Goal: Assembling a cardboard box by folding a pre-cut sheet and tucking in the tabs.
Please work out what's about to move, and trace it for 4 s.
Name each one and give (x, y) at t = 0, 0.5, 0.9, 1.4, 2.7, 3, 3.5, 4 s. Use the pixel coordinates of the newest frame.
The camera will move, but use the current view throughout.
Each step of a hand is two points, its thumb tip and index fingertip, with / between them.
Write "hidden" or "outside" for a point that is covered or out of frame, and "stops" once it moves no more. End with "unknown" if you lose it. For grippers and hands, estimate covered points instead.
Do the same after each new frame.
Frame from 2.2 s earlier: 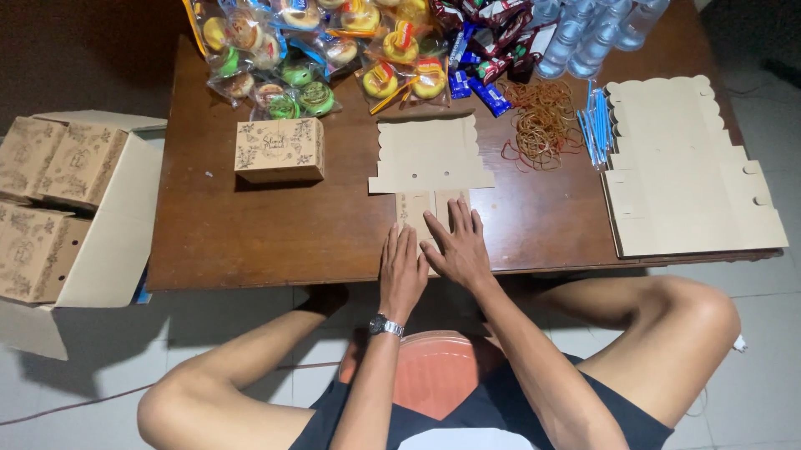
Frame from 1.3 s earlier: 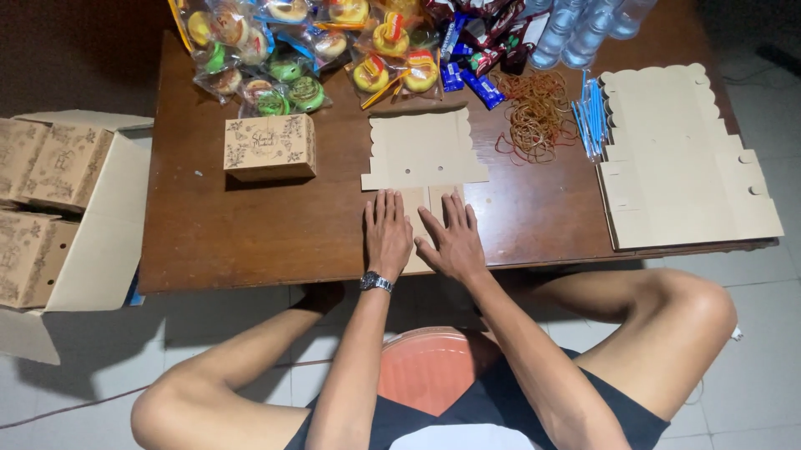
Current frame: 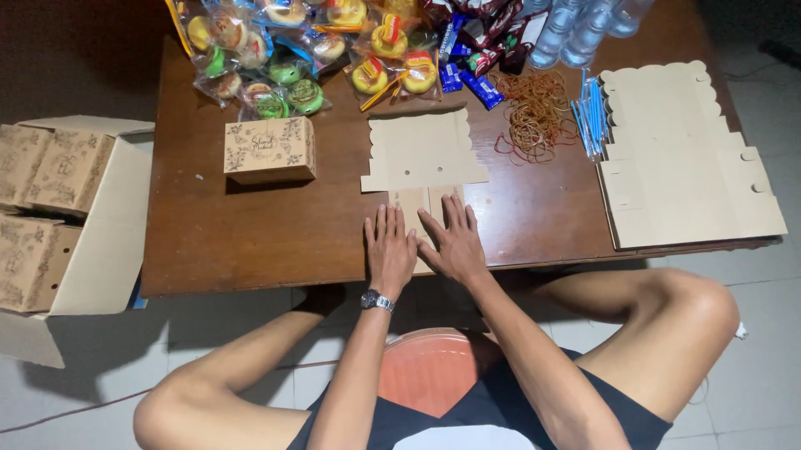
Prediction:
left hand: (415, 231)/(400, 209) (408, 212)/(369, 185) (407, 212)/(387, 175) (409, 212)/(401, 189) (416, 181)/(396, 161) (410, 183)/(396, 162) (414, 209)/(399, 184) (416, 212)/(399, 186)
right hand: (416, 241)/(419, 212) (415, 239)/(420, 210) (415, 238)/(420, 210) (415, 238)/(420, 209) (415, 237)/(419, 209) (414, 238)/(419, 209) (415, 238)/(420, 209) (471, 198)/(464, 191)

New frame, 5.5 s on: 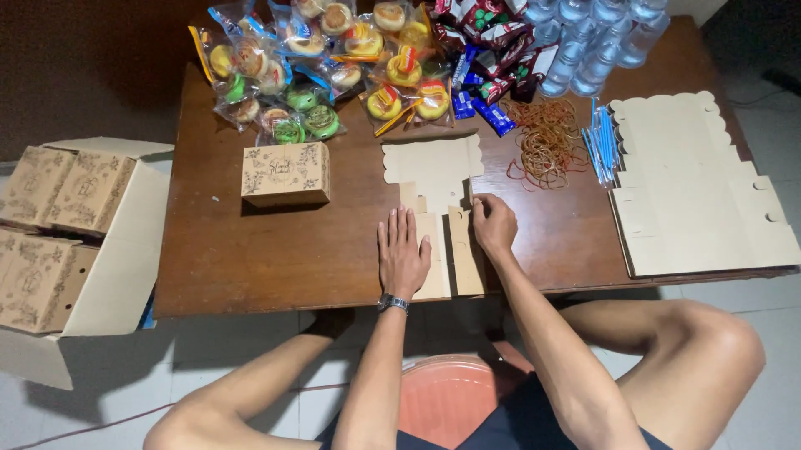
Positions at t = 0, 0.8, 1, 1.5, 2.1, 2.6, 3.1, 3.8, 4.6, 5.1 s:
pre-cut cardboard box sheet: (439, 211) (438, 211) (438, 210) (437, 211) (437, 211) (436, 213) (436, 207) (437, 265) stops
left hand: (428, 238)/(411, 211) (428, 237)/(411, 211) (428, 237)/(411, 210) (428, 238)/(411, 211) (427, 239)/(412, 213) (418, 256)/(399, 236) (428, 264)/(405, 244) (427, 332)/(414, 303) (477, 224)/(463, 196) (469, 242)/(460, 192)
right hand: (476, 201)/(474, 198) (466, 205)/(471, 182) (465, 205)/(469, 180) (467, 205)/(470, 187) (470, 212)/(471, 211) (465, 234)/(477, 221) (465, 242)/(485, 241) (474, 251)/(485, 241) (486, 223)/(494, 208) (482, 220)/(478, 209)

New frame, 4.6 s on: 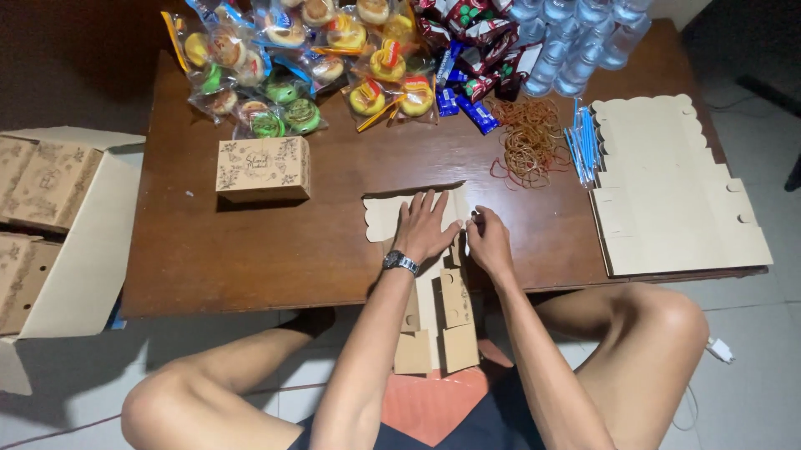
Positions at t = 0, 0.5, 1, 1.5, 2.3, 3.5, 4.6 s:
left hand: (460, 222)/(446, 194) (452, 241)/(444, 190) (444, 241)/(446, 197) (440, 240)/(446, 197) (452, 242)/(446, 198) stops
right hand: (470, 222)/(477, 207) (466, 219)/(461, 208) (451, 228)/(448, 217) (451, 210)/(450, 192) (458, 238)/(454, 224) (452, 245)/(453, 220) (463, 188)/(464, 180)

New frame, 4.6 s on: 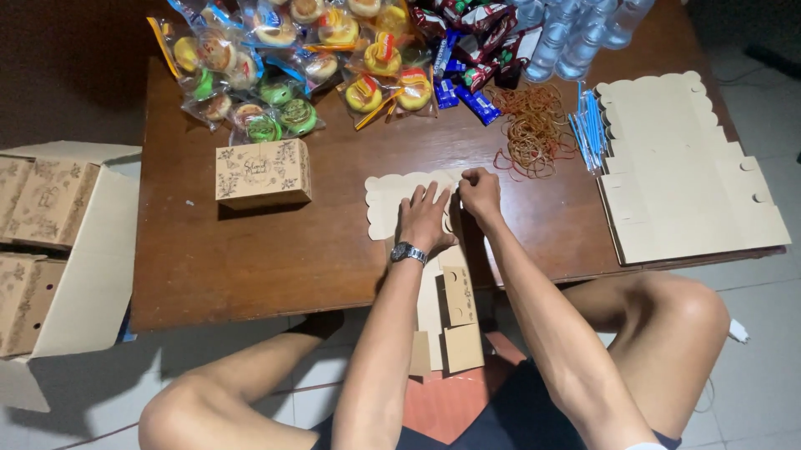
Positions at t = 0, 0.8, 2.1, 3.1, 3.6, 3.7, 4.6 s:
left hand: (456, 242)/(449, 190) (456, 244)/(448, 191) (456, 244)/(448, 192) (378, 239)/(378, 221) (404, 242)/(393, 225) (402, 236)/(393, 223) (383, 208)/(385, 195)
right hand: (464, 182)/(465, 174) (452, 180)/(468, 171) (454, 201)/(452, 187) (453, 212)/(450, 189) stops

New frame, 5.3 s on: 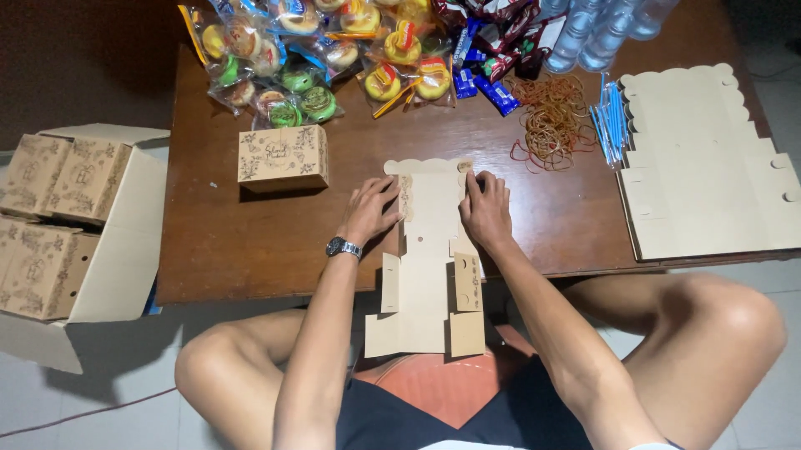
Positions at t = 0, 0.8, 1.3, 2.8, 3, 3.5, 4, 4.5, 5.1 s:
left hand: (400, 216)/(399, 191) (398, 212)/(398, 209) (399, 212)/(400, 191) (402, 210)/(405, 174) (398, 210)/(402, 174) (400, 211)/(402, 177) (399, 212)/(401, 180) (399, 211)/(401, 177) (407, 200)/(406, 179)
right hand: (469, 197)/(468, 175) (469, 198)/(468, 176) (468, 198)/(468, 176) (468, 197)/(467, 176) (467, 197)/(467, 175) (468, 198)/(468, 176) (468, 198)/(467, 176) (463, 197)/(464, 171) (472, 167)/(470, 165)

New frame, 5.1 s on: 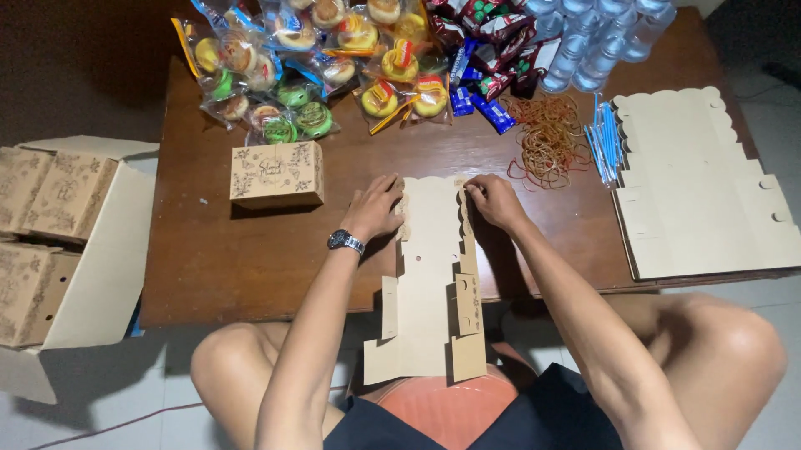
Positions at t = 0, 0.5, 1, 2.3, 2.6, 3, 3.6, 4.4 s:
left hand: (403, 219)/(402, 198) (400, 197)/(397, 190) (401, 206)/(398, 195) stops
right hand: (468, 186)/(465, 183) (463, 189)/(461, 171) (463, 193)/(464, 180) (463, 212)/(457, 205) (455, 209)/(436, 188) (438, 216)/(411, 198) (438, 216)/(418, 196) (461, 206)/(458, 198)

